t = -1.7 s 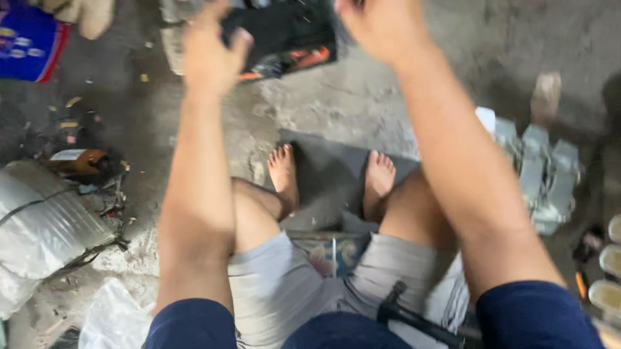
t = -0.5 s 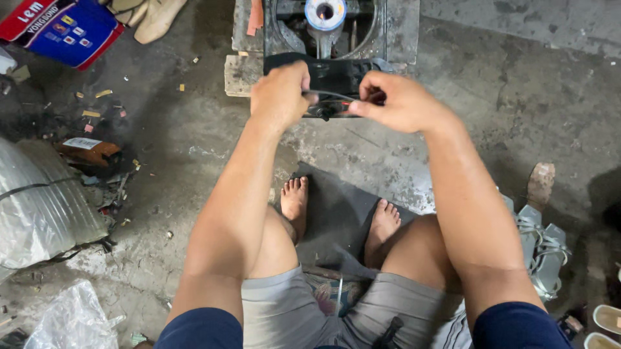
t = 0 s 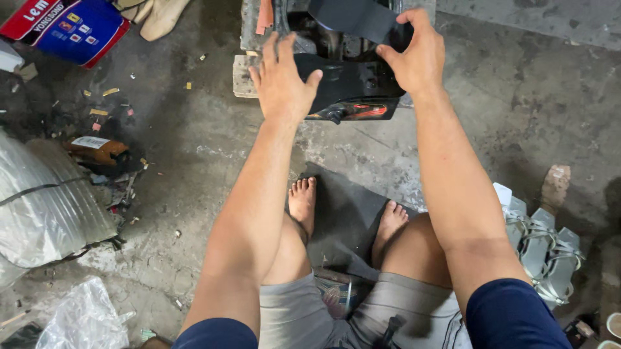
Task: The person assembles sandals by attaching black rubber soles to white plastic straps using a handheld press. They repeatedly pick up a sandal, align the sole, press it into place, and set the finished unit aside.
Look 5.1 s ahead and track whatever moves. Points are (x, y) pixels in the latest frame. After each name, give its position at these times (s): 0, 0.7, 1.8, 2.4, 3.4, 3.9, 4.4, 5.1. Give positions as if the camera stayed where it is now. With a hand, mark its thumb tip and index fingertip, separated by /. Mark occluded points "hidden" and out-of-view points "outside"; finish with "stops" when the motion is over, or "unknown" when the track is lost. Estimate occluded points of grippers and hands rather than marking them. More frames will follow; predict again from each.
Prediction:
black rubber sole: (361, 19) (357, 65) (397, 55) (362, 213) (436, 281) stops
white strappy sandal: hidden hidden hidden outside (522, 295) (382, 340) (360, 252) (372, 270)
left hand: (317, 76)/(291, 34) (314, 99)/(302, 74) (358, 86)/(345, 72) (346, 194)/(345, 194) (476, 280)/(483, 251) outside/(408, 293) (363, 277)/(358, 232) (381, 291)/(378, 250)
right hand: (379, 49)/(404, 19) (390, 84)/(409, 46) unknown

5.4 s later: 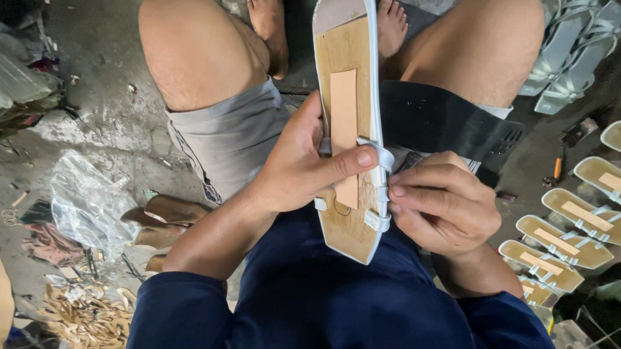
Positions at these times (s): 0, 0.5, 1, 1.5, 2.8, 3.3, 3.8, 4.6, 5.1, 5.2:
black rubber sole: (446, 120) (446, 120) (446, 120) (446, 120) (446, 120) (446, 120) (446, 120) (523, 167) (454, 199) (427, 200)
white strappy sandal: (349, 131) (346, 126) (340, 107) (347, 96) hidden outside outside (356, 222) (387, 189) (381, 204)
left hand: (371, 158)/(362, 94) (373, 198)/(355, 89) (376, 187)/(335, 94) (369, 159)/(346, 66) outside (430, 3)/outside outside (337, 149)/(312, 61) (375, 159)/(365, 91) (385, 174)/(388, 106)
right hand: (388, 201)/(399, 188) (392, 199)/(402, 184) (392, 186)/(406, 167) (441, 178)/(429, 124) unknown

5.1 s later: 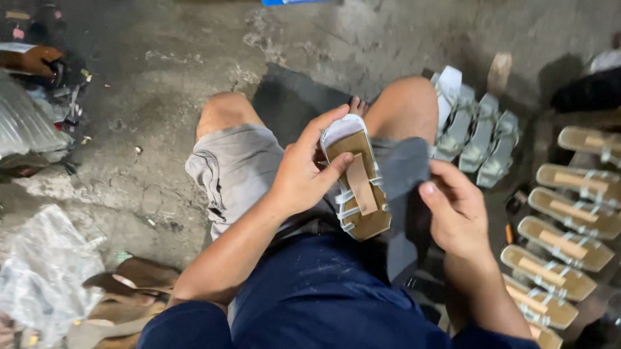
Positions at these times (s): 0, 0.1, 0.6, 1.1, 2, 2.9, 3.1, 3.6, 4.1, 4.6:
black rubber sole: (406, 204) (386, 204) (380, 203) (378, 206) (365, 167) (388, 177) (399, 169) (385, 184) (384, 187) (381, 182)
white strappy sandal: (355, 179) (350, 177) (362, 182) (357, 186) (366, 142) (375, 166) (384, 155) (389, 159) (398, 157) (389, 156)
left hand: (346, 163)/(339, 116) (353, 161)/(352, 115) (343, 161)/(371, 124) (366, 176)/(369, 134) (291, 132)/(282, 99) (368, 195)/(365, 182) (378, 190)/(370, 153) (373, 175)/(369, 163) (378, 170)/(379, 153) (368, 156)/(369, 146)
right hand: (422, 188)/(428, 161) (403, 188)/(404, 165) (390, 188)/(396, 166) (385, 188)/(391, 166) (427, 211)/(433, 201) (423, 138)/(430, 132) (440, 137)/(442, 140) (414, 164)/(420, 157) (410, 171)/(426, 159) (416, 166)/(425, 159)

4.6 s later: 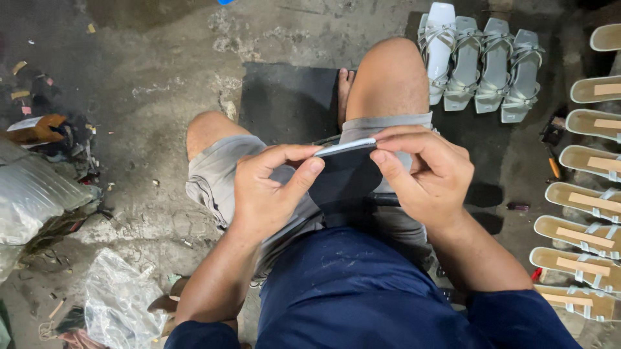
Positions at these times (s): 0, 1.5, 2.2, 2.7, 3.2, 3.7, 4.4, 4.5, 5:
black rubber sole: (345, 179) (344, 151) (347, 156) (342, 156) (343, 157) (431, 174) (412, 167) (413, 165) (405, 166)
white strappy sandal: (344, 151) (343, 164) (346, 167) (340, 169) (341, 168) (430, 184) (412, 177) (413, 174) (410, 178)
left hand: (320, 159)/(319, 147) (372, 175)/(376, 163) (378, 176)/(371, 168) (391, 181)/(386, 166) (384, 178)/(376, 168) (422, 248)/(429, 216) (423, 252)/(415, 239) (413, 250)/(404, 237) (392, 252)/(389, 228)
right hand: (378, 151)/(386, 142) (389, 179)/(392, 163) (403, 179)/(399, 167) (410, 185)/(404, 171) (411, 184)/(402, 172) (484, 264)/(479, 236) (428, 259)/(430, 228) (427, 257)/(427, 223) (433, 256)/(417, 215)

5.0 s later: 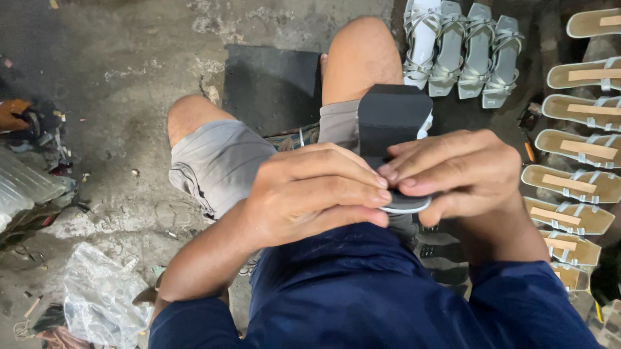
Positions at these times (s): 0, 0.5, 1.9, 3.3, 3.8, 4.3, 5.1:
black rubber sole: (393, 136) (366, 122) (331, 136) hidden hidden (310, 147) (316, 174)
white strappy sandal: (398, 147) (370, 141) (340, 150) (321, 115) (305, 158) (301, 157) (306, 176)
black-handled metal tool: (389, 168) (389, 168) (389, 168) (389, 168) (389, 168) (385, 176) (380, 202)
left hand: (382, 223)/(378, 197) (347, 197)/(322, 180) (327, 177)/(310, 164) (315, 127)/(313, 114) (286, 132)/(294, 115) (316, 153)/(261, 70) (318, 215)/(295, 118)
right hand: (422, 225)/(406, 186) (359, 205)/(343, 164) (348, 154)/(346, 134) (338, 131)/(327, 124) (329, 167)/(319, 165) (337, 198)/(324, 161) (353, 214)/(343, 200)

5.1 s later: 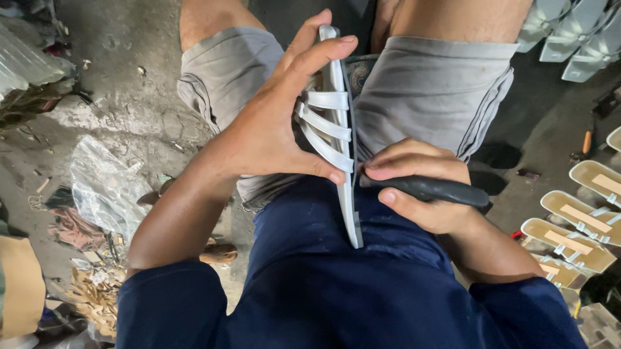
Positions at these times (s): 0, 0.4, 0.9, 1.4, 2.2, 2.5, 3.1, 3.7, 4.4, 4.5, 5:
black rubber sole: (352, 136) (357, 137) (362, 136) (367, 142) (365, 142) (369, 144) (385, 91) (394, 107) (405, 133) (406, 130) (367, 149)
white strappy sandal: (338, 136) (340, 138) (342, 136) (347, 145) (345, 148) (350, 148) (369, 93) (376, 109) (386, 135) (386, 134) (354, 144)
black-handled metal tool: (425, 189) (424, 197) (436, 172) (457, 174) (470, 188) (473, 177) (520, 103) (567, 153) (608, 189) (615, 217) (461, 165)
left hand: (341, 185)/(342, 50) (352, 189)/(355, 60) (354, 174)/(356, 79) (356, 170)/(362, 93) (351, 188)/(353, 76) (353, 180)/(356, 75) (370, 103)/(374, 2) (380, 134)/(396, 64) (398, 156)/(413, 114) (384, 173)/(403, 67) (358, 182)/(386, 109)
right hand: (385, 194)/(376, 174) (371, 195)/(365, 177) (381, 190)/(373, 172) (388, 187)/(379, 167) (394, 196)/(380, 177) (396, 183)/(387, 162) (420, 120)/(412, 97) (411, 145)/(409, 121) (433, 161)/(430, 137) (437, 178)/(433, 152) (391, 178)/(384, 160)

